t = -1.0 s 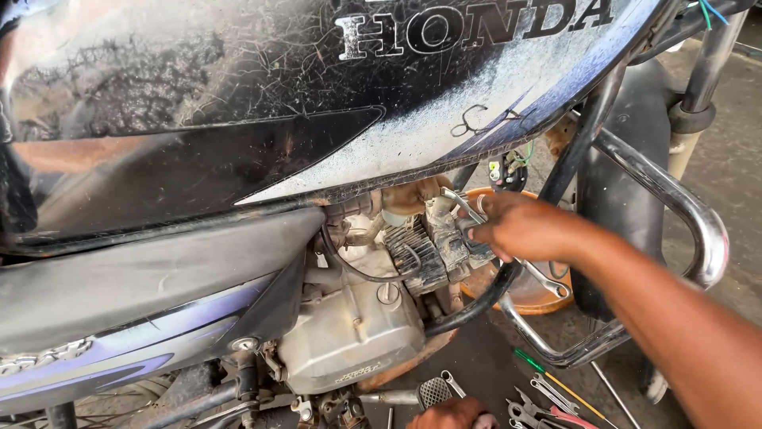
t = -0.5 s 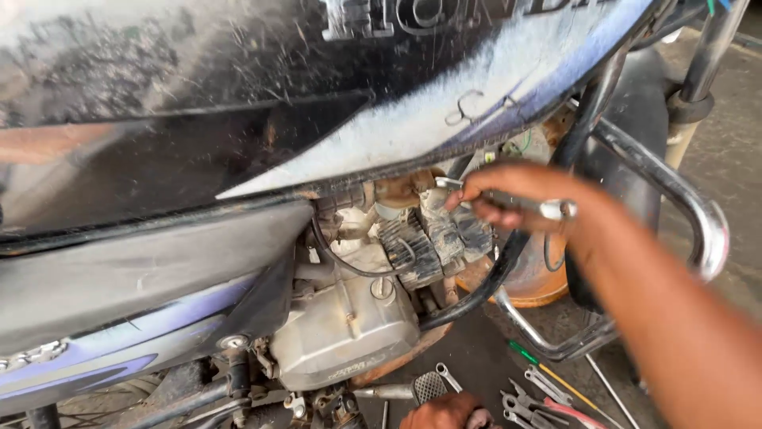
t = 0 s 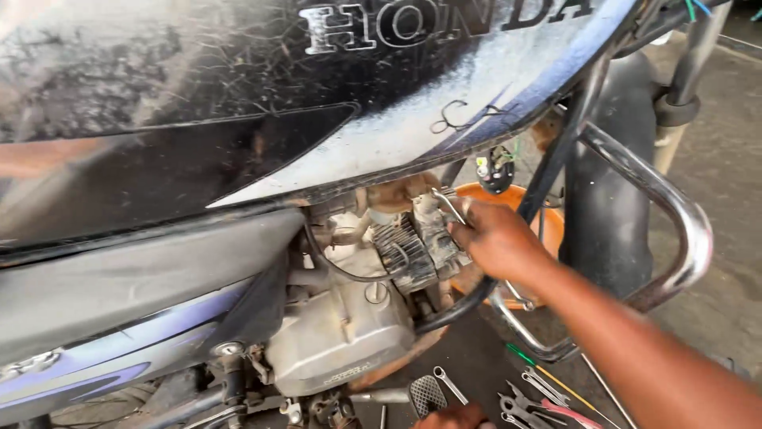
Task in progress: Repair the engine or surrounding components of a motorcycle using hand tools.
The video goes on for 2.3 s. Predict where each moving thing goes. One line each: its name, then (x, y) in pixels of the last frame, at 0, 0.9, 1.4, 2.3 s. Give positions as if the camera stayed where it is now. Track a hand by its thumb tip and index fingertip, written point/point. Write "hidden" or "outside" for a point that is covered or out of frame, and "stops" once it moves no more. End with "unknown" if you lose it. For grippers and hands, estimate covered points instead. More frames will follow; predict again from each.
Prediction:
long silver ring spanner: (483, 249) (463, 226) (490, 236) (498, 240)
left hand: (490, 420)/(483, 422) outside/(488, 421) outside/(485, 419) (491, 421)/(481, 419)
right hand: (455, 221)/(454, 203) (438, 208)/(444, 193) (443, 206)/(454, 207) (457, 223)/(456, 221)

